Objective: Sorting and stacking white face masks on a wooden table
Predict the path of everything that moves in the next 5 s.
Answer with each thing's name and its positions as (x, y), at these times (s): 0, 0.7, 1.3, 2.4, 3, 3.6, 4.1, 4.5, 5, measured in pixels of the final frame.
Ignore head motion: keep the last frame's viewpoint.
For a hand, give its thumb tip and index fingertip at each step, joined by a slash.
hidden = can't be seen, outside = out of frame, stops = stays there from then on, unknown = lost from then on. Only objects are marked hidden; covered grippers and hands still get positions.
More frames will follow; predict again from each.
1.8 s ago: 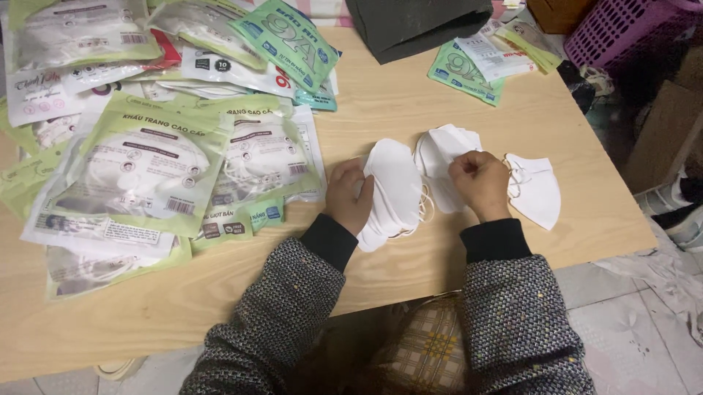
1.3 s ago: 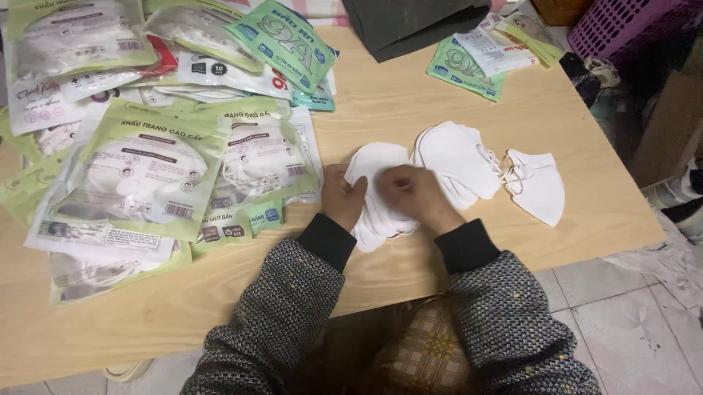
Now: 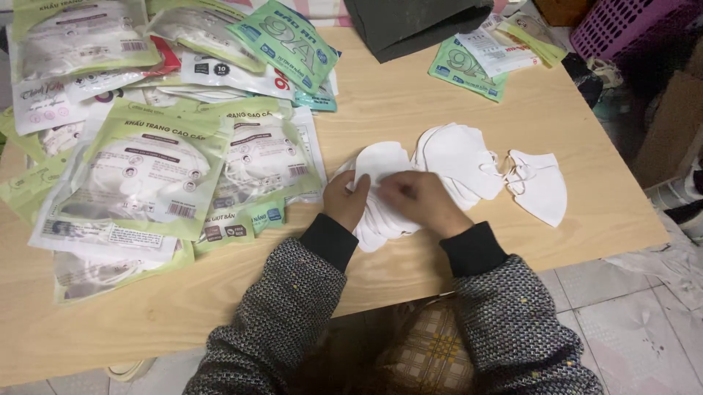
white face mask: (462, 159) (458, 149) (389, 179) hidden hidden hidden hidden hidden hidden
white face mask: hidden hidden (459, 155) (382, 180) (386, 181) (392, 179) hidden hidden hidden
white face mask: hidden hidden hidden (459, 157) (459, 157) (456, 157) (389, 173) (386, 174) (389, 182)
left hand: (365, 176)/(362, 175) (363, 178)/(357, 175) (361, 176)/(361, 182) (362, 176)/(350, 152) (364, 175)/(359, 173) (365, 174)/(363, 173) (362, 173)/(366, 170) (369, 172)/(369, 170) (362, 173)/(363, 168)
right hand: (381, 190)/(376, 181) (454, 160)/(456, 155) (415, 172)/(412, 164) (398, 171)/(395, 172) (402, 174)/(397, 167) (454, 170)/(454, 165) (397, 179)/(397, 172) (376, 191)/(374, 183) (452, 178)/(454, 171)

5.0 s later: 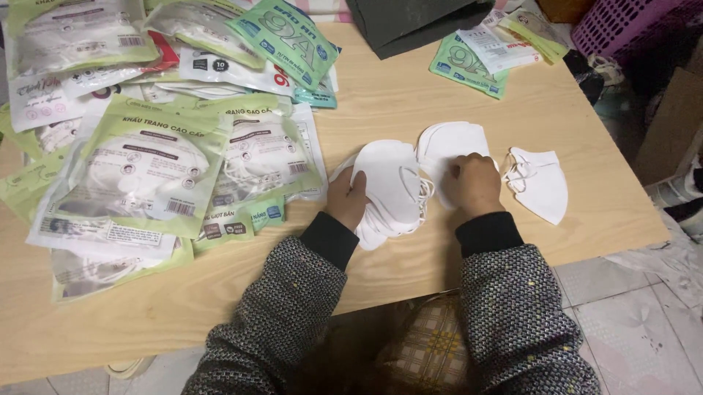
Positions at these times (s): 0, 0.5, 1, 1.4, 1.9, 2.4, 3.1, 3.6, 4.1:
white face mask: (455, 154) (451, 150) (383, 171) (388, 179) (388, 179) hidden hidden hidden hidden
white face mask: hidden hidden (457, 157) (454, 151) (461, 138) (381, 168) (384, 174) hidden hidden
white face mask: hidden hidden hidden hidden hidden (454, 158) (452, 153) (398, 154) (383, 170)
left hand: (362, 169)/(363, 165) (360, 171)/(352, 149) (362, 170)/(350, 149) (359, 175)/(356, 151) (360, 175)/(361, 157) (361, 165)/(364, 165) (360, 174)/(342, 144) (372, 159)/(367, 157) (360, 164)/(347, 159)
right hand: (452, 175)/(454, 169) (454, 156)/(454, 154) (380, 193)/(380, 187) (456, 178)/(462, 168) (462, 162)/(465, 160) (383, 199)/(387, 191) (455, 178)/(459, 175) (417, 179)/(424, 171) (429, 165)/(429, 156)

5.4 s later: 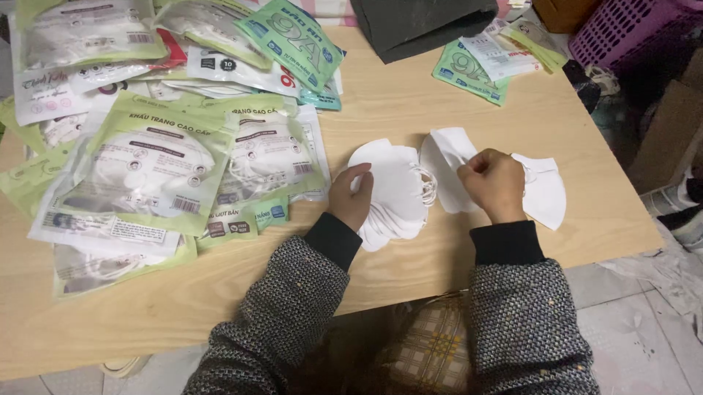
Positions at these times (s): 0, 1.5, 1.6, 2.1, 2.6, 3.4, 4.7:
white face mask: (455, 157) (388, 172) (389, 174) hidden hidden hidden hidden
white face mask: hidden (453, 146) (443, 149) (389, 157) (383, 163) (383, 163) hidden
white face mask: hidden hidden hidden (450, 168) (450, 168) (455, 170) (396, 166)
left hand: (368, 172)/(368, 164) (365, 172)/(355, 156) (364, 173)/(350, 146) (373, 169)/(364, 157) (357, 172)/(338, 150) (363, 177)/(362, 158) (369, 172)/(363, 168)
right hand: (468, 171)/(471, 169) (467, 169)/(470, 165) (461, 167)/(461, 163) (399, 188)/(400, 184) (449, 187)/(454, 172) (468, 172)/(466, 169) (415, 170)/(410, 164)

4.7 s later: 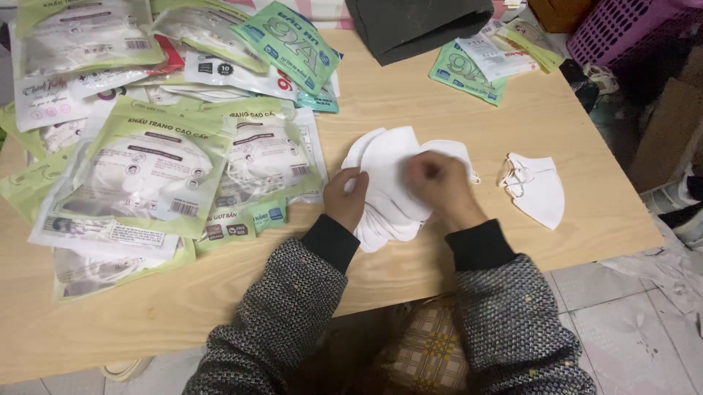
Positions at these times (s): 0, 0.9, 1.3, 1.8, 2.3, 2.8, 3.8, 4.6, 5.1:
stack of white face masks: (388, 211) (388, 211) (388, 211) (386, 188) (445, 163) (443, 171) stops
white face mask: (448, 159) (447, 134) (387, 166) (326, 133) (372, 171) (383, 195) hidden hidden hidden
white face mask: hidden hidden hidden hidden hidden (435, 152) (385, 192) hidden hidden
white face mask: hidden hidden hidden hidden hidden hidden (457, 147) (386, 193) (386, 193)
left hand: (367, 172)/(361, 169) (361, 175)/(361, 165) (366, 172)/(363, 163) (295, 145)/(291, 137) (348, 161)/(337, 153) (359, 178)/(362, 166) (356, 178)/(363, 170) (359, 179)/(357, 161) (359, 179)/(362, 166)
right hand: (412, 170)/(407, 164) (451, 162)/(455, 155) (396, 192)/(395, 180) (362, 221)/(365, 185) (438, 183)/(453, 156) (459, 157)/(460, 148) (468, 168)/(469, 162) (451, 183)/(450, 171) (457, 181)/(458, 174)

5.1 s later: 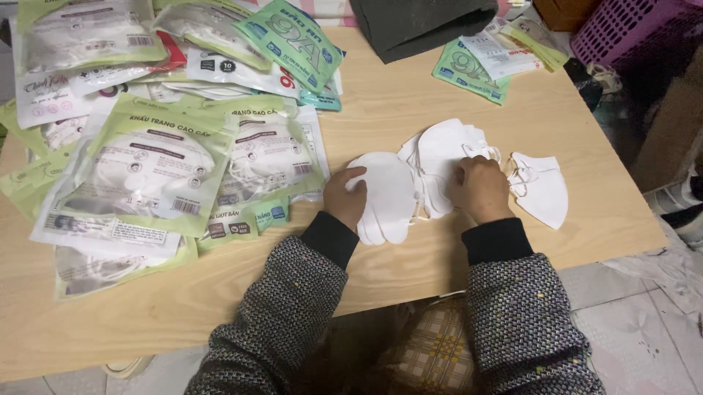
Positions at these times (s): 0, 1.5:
white face mask: (445, 150) (385, 194)

